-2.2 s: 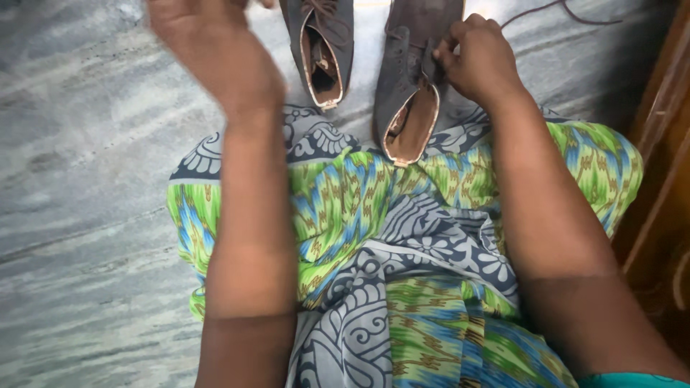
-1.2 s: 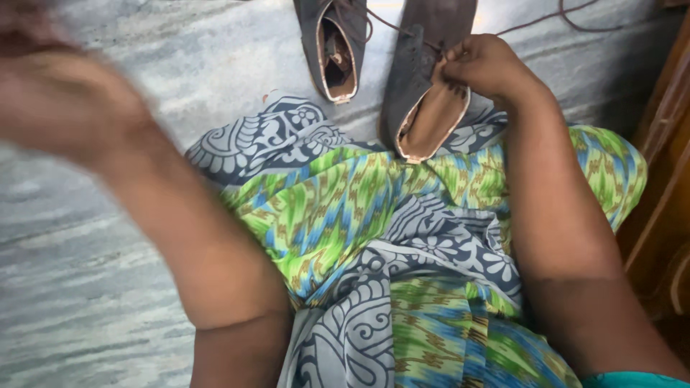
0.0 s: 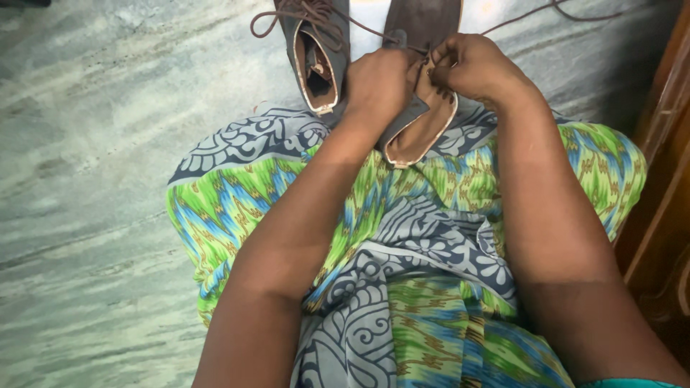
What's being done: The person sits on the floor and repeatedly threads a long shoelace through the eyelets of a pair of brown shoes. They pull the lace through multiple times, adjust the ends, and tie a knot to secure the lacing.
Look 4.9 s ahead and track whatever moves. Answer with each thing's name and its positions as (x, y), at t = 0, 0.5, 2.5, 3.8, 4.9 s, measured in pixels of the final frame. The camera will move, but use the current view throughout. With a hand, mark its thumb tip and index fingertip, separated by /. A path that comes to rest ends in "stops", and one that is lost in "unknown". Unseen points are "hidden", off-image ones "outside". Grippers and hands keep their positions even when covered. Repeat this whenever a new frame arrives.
brown ankle shoe: (423, 75) (425, 76) (423, 61) (426, 19) (428, 15)
long brown shoelace: (415, 48) (423, 51) (496, 135) (419, 3) (409, 4)
left hand: (418, 64)/(414, 63) (419, 62)/(417, 65) (390, 103)/(382, 66) (401, 38)/(394, 5) (401, 4)/(405, 5)
right hand: (434, 76)/(435, 66) (438, 56)/(436, 63) outside (425, 11)/(428, 7) (415, 9)/outside

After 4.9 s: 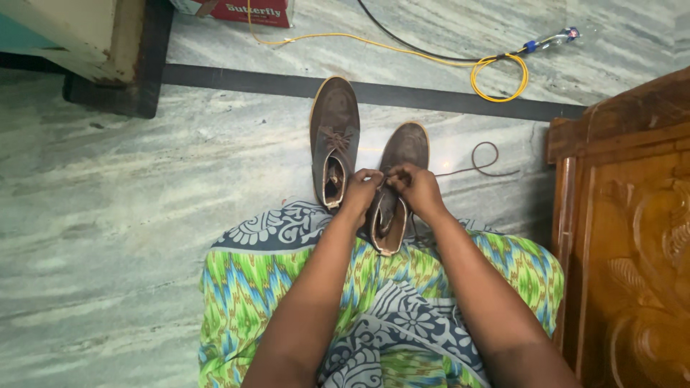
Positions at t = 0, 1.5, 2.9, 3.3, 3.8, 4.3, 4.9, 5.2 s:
long brown shoelace: (386, 178) (415, 190) (393, 183) (392, 185) (400, 189) (412, 192) (407, 184) (410, 185)
left hand: (380, 176)/(382, 176) (353, 121)/(354, 124) (51, 174)/(36, 172) (56, 182)/(18, 186) (169, 126)/(186, 128) (407, 197)/(404, 186) (401, 202)/(404, 181) (409, 190)/(406, 186)
right hand: (391, 182)/(393, 172) (434, 213)/(430, 199) (440, 195)/(440, 192) (448, 202)/(449, 200) (441, 205)/(449, 204) (424, 193)/(423, 186) (409, 178)/(412, 187) (414, 179)/(415, 185)

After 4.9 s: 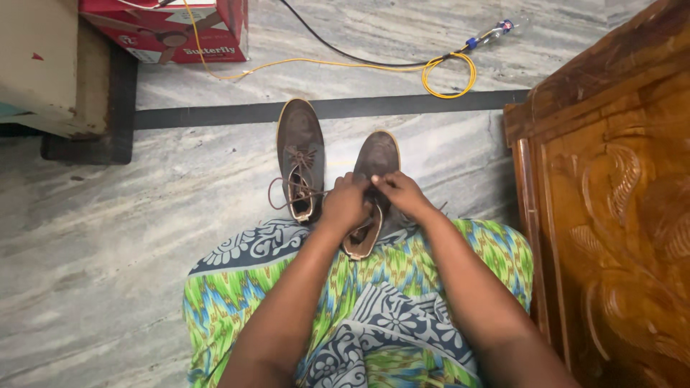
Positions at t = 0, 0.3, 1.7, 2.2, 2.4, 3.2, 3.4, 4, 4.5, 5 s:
long brown shoelace: (373, 186) (375, 187) (369, 197) (400, 185) (398, 189) (398, 190) (401, 197) (397, 197) (395, 190) (394, 178)
left hand: (368, 205)/(369, 184) (373, 192)/(370, 188) (367, 161)/(373, 150) (368, 168)/(376, 172) (396, 249)/(407, 251) (440, 282)/(435, 276) (391, 233)/(371, 209) (414, 272)/(421, 251) (426, 232)/(422, 217) (346, 172)/(339, 177)
right hand: (375, 180)/(381, 189) (379, 181)/(382, 186) (375, 205)/(371, 202) (423, 149)/(410, 164) (434, 148)/(427, 147) (418, 155)/(413, 147) (400, 173)/(394, 173) (396, 169)/(392, 170) (423, 181)/(421, 182) (446, 165)/(441, 153)

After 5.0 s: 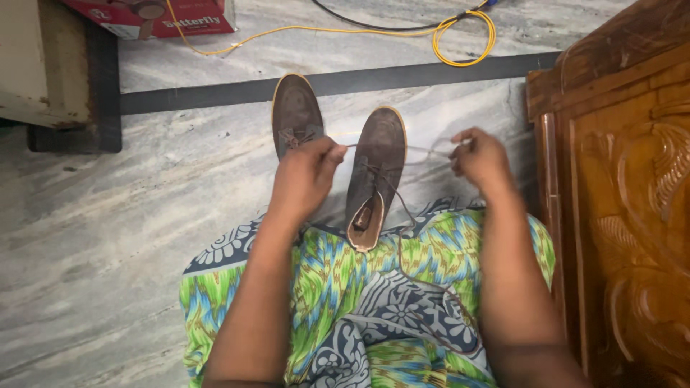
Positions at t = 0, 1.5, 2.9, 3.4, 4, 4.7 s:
brown ankle shoe: (375, 179) (375, 180) (373, 181) (371, 182) (376, 171) (372, 162)
long brown shoelace: (401, 156) (364, 169) (329, 171) (295, 187) (367, 176) (356, 193)
left hand: (346, 152)/(339, 157) (351, 172)/(352, 175) (133, 142)/(113, 137) (48, 166)/(75, 150) (347, 171)/(344, 174) (353, 169)/(341, 185)
right hand: (460, 141)/(455, 128) (370, 171)/(372, 164) (382, 148)/(387, 154) (382, 165)/(394, 169) (396, 184)/(398, 181) (391, 199)/(393, 174)

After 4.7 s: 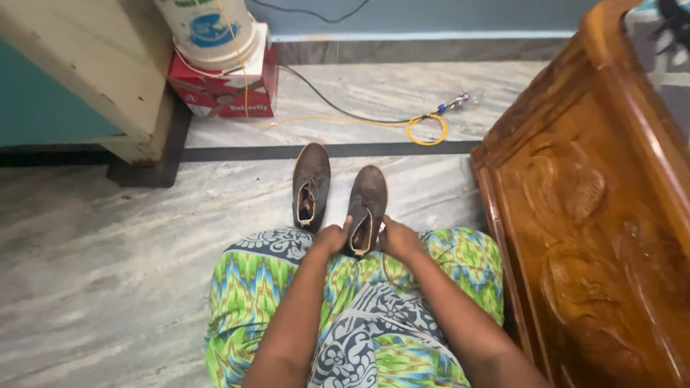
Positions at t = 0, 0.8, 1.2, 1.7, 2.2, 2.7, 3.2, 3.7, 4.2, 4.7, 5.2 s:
brown ankle shoe: (365, 210) (350, 203) (350, 208) (357, 203) (361, 214) stops
long brown shoelace: (369, 205) (369, 205) (369, 205) (356, 199) (332, 169) (363, 201) (364, 200) (364, 198) (362, 200) (375, 206) (375, 202)
left hand: (351, 216)/(341, 233) (352, 242)/(349, 247) (353, 238)/(353, 249) (365, 241)/(354, 248) (212, 153)/(219, 151) (367, 209)/(365, 208) (361, 214)/(359, 215) (362, 212)/(359, 214) (363, 213)/(361, 213) (364, 221)/(361, 210) (363, 219)/(356, 209)
right hand: (380, 235)/(381, 218) (380, 289)/(378, 272) (370, 255)/(378, 242) (375, 248)/(380, 220) (374, 220)/(375, 220) (381, 220)/(376, 220) (387, 224)/(378, 220) (384, 220)/(374, 214) (377, 211)/(371, 215) (391, 203)/(388, 206) (389, 208)/(387, 203)

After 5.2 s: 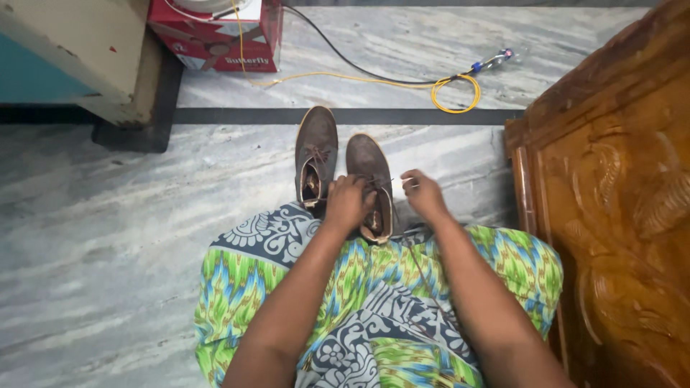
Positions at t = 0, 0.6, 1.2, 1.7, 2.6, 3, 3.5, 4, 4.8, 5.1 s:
long brown shoelace: (390, 180) (397, 172) (415, 195) (402, 221) (397, 202) (399, 188) (404, 180) (413, 165) (382, 165) (382, 169)
left hand: (374, 196)/(366, 184) (374, 222)/(374, 203) (373, 220)/(378, 202) (405, 249)/(409, 236) (402, 247)/(402, 240) (399, 253)/(401, 246) (404, 254)/(405, 245) (419, 221)/(420, 194) (361, 169)/(360, 169) (367, 184)/(372, 173)
right hand: (405, 182)/(403, 175) (423, 163)/(420, 165) (575, 226)/(572, 233) (431, 224)/(429, 234) (408, 189)/(404, 193) (411, 200)/(404, 194) (437, 179)/(430, 193) (490, 144)/(482, 142) (441, 139)/(435, 141) (394, 163)/(396, 150)

